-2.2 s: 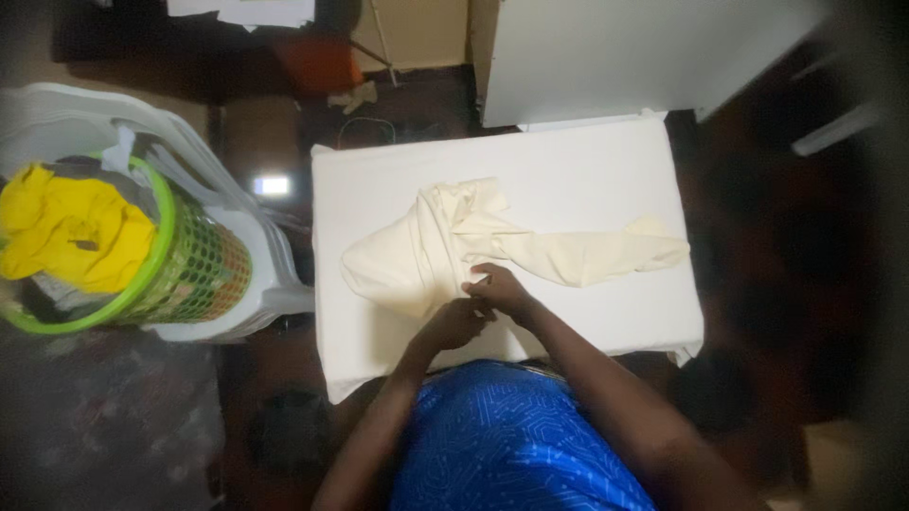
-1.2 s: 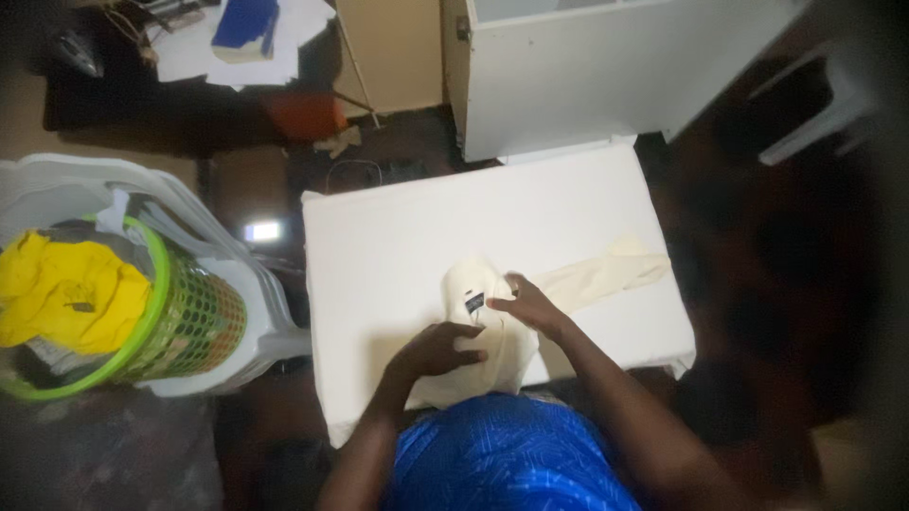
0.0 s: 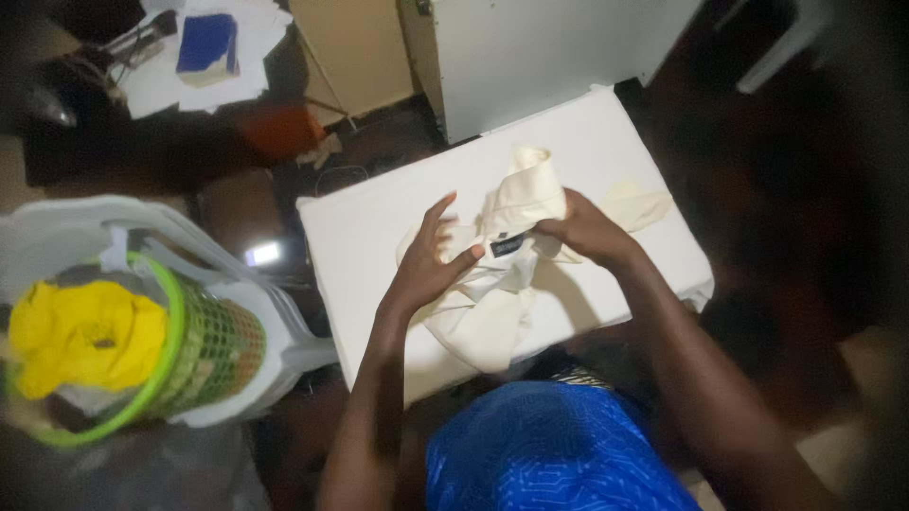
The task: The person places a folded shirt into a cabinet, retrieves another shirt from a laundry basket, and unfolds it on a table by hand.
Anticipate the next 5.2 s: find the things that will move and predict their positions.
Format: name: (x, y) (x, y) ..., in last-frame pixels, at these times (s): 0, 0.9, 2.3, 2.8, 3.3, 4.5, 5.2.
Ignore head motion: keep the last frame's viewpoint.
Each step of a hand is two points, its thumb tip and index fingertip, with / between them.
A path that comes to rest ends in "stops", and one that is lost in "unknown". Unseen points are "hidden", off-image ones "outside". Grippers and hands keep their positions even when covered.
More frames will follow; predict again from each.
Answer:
cream long-sleeved shirt: (504, 270) (551, 273) (433, 120) (502, 215) (510, 244) (507, 252) (511, 235)
left hand: (485, 255)/(451, 203) (505, 303)/(478, 280) (367, 198)/(297, 132) (447, 364)/(457, 349) (484, 390)/(482, 358) (487, 374)/(476, 365) (491, 294)/(476, 289)
right hand: (529, 229)/(521, 203) (576, 214)/(567, 180) (723, 73)/(733, 61) (667, 267)/(655, 258) (630, 318)/(628, 287) (635, 295)/(637, 279) (581, 239)/(573, 233)

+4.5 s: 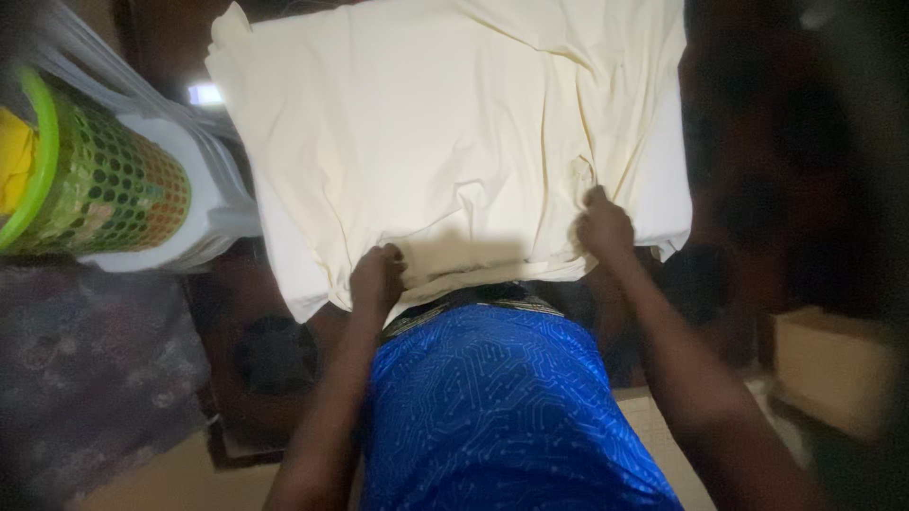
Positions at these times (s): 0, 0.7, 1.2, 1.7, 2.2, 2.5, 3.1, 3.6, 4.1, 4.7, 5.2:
cream long-sleeved shirt: (454, 142) (458, 120) (467, 115) (486, 124) (477, 136) (464, 131) (469, 134) (467, 126) (461, 146) (451, 148) (446, 144)
left hand: (405, 270)/(396, 259) (420, 185)/(406, 176) (485, 125)/(449, 87) (486, 127)/(453, 94) (470, 163)/(452, 156) (431, 237)/(421, 218) (463, 118)/(450, 95) (370, 71)/(337, 36) (323, 49)/(281, 14) (297, 45)/(271, 24) (304, 46)/(284, 36)
right hand: (582, 219)/(591, 203) (536, 143)/(531, 133) (671, 29)/(699, 22) (597, 97)/(610, 91) (558, 184)/(558, 182) (562, 211)/(558, 211) (488, 128)/(488, 100) (566, 40)/(604, 7) (576, 10)/outside (500, 33)/(500, 33) (317, 36)/(319, 24)

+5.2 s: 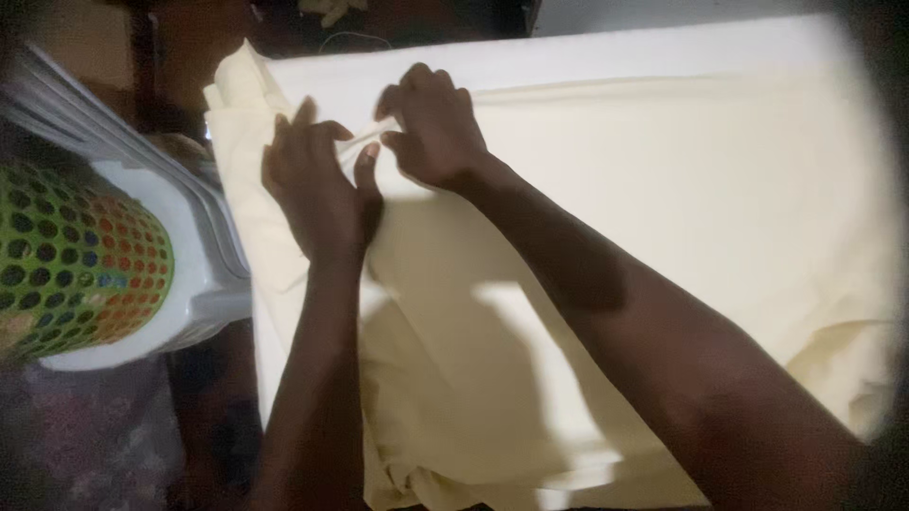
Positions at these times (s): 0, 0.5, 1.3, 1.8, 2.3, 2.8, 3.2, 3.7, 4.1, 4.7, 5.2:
cream long-sleeved shirt: (554, 291) (538, 282) (548, 285) (541, 285) (533, 295) (535, 289) (543, 292) (516, 266) (519, 257) (519, 257) (507, 269)
left hand: (366, 147)/(340, 134) (368, 146)/(359, 134) (381, 146)/(375, 146) (373, 148)/(374, 144) (366, 150)/(367, 147) (361, 146)/(356, 144) (359, 136)/(354, 147) (333, 68)/(301, 52) (534, 147)/(502, 88) (518, 152)/(483, 91) (447, 85)/(438, 82)
right hand: (385, 134)/(388, 116) (390, 133)/(388, 128) (392, 99)/(398, 116) (380, 105)/(387, 124) (382, 113)/(383, 131) (449, 130)/(446, 143) (612, 64)/(581, 80) (802, 33)/(684, 43) outside/(815, 77) (864, 114)/(876, 98) (792, 61)/(793, 52)

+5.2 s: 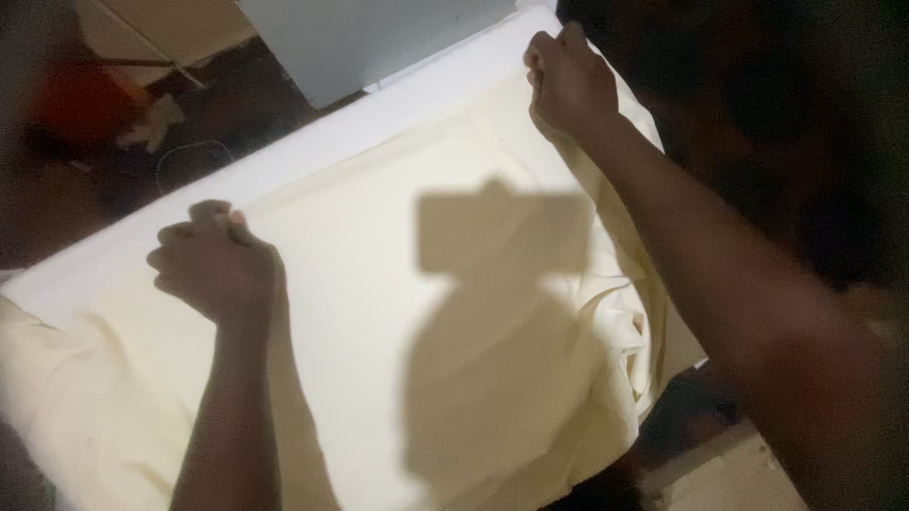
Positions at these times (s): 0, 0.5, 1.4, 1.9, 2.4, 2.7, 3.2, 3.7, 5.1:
cream long-sleeved shirt: (391, 334) (391, 312) (378, 312) (387, 313) (387, 315) (413, 325) (403, 338) (394, 332) (390, 303)
left hand: (230, 216)/(225, 213) (239, 201)/(228, 185) (328, 204)/(276, 158) (335, 209)/(315, 188) (245, 395)/(185, 369) (368, 346)/(339, 301) (237, 307)/(187, 277) (333, 452)/(268, 410) (160, 239)/(142, 243)
right hand: (537, 71)/(533, 64) (532, 62)/(532, 38) (405, 315)/(401, 241) (454, 241)/(462, 191) (521, 238)/(559, 184) (377, 324)/(357, 273) (474, 201)/(477, 157) (543, 301)/(575, 239) (479, 83)/(487, 74)

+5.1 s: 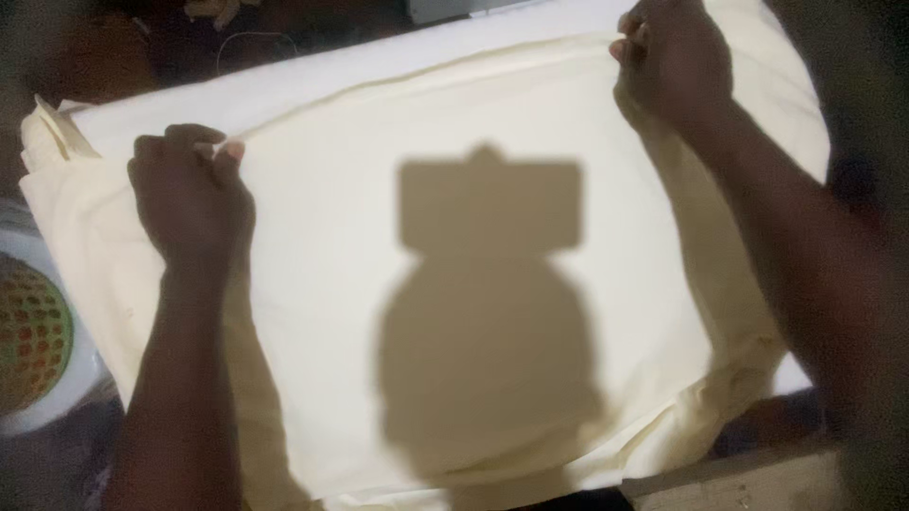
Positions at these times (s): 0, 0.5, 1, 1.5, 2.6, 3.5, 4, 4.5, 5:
cream long-sleeved shirt: (447, 270) (446, 242) (465, 222) (411, 263) (447, 326) (457, 395) (458, 395) (491, 360) (514, 414)
left hand: (232, 148)/(211, 148) (187, 41)/(154, 24) (307, 62)/(283, 23) (363, 367)/(304, 323) outside (350, 496)/(334, 499) (287, 509)/(301, 498) (440, 502)/(435, 491) outside/(353, 468)

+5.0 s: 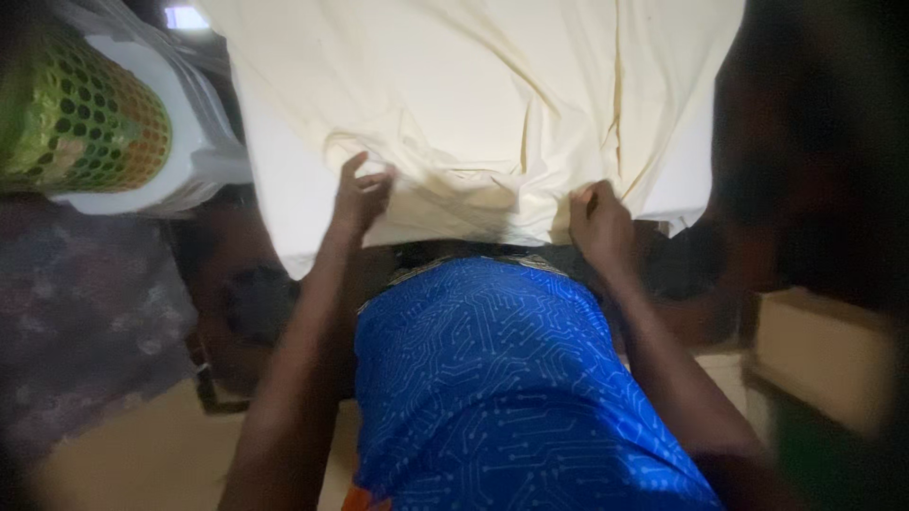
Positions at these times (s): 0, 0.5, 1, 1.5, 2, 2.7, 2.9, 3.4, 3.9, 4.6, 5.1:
cream long-sleeved shirt: (490, 92) (471, 92) (466, 85) (460, 16) (458, 45) (456, 4) outside (450, 9) outside (438, 5) outside
left hand: (388, 169)/(363, 156) (414, 192)/(379, 184) (380, 174)/(368, 173) (314, 85)/(272, 82) (388, 171)/(384, 178) (326, 77)/(328, 109) (329, 86)/(338, 105) (339, 108)/(313, 129) (315, 78)/(254, 57) (321, 114)/(308, 87) (307, 153)/(302, 81)
right hand: (570, 198)/(582, 193) (557, 229)/(568, 227) (585, 182)/(569, 179) (583, 50)/(591, 25) (555, 134)/(553, 116) (644, 34)/(609, 22) (635, 38)/(605, 25) (622, 55)/(599, 45) (591, 58)/(609, 51) (602, 93)/(595, 68) (599, 65)/(598, 72)

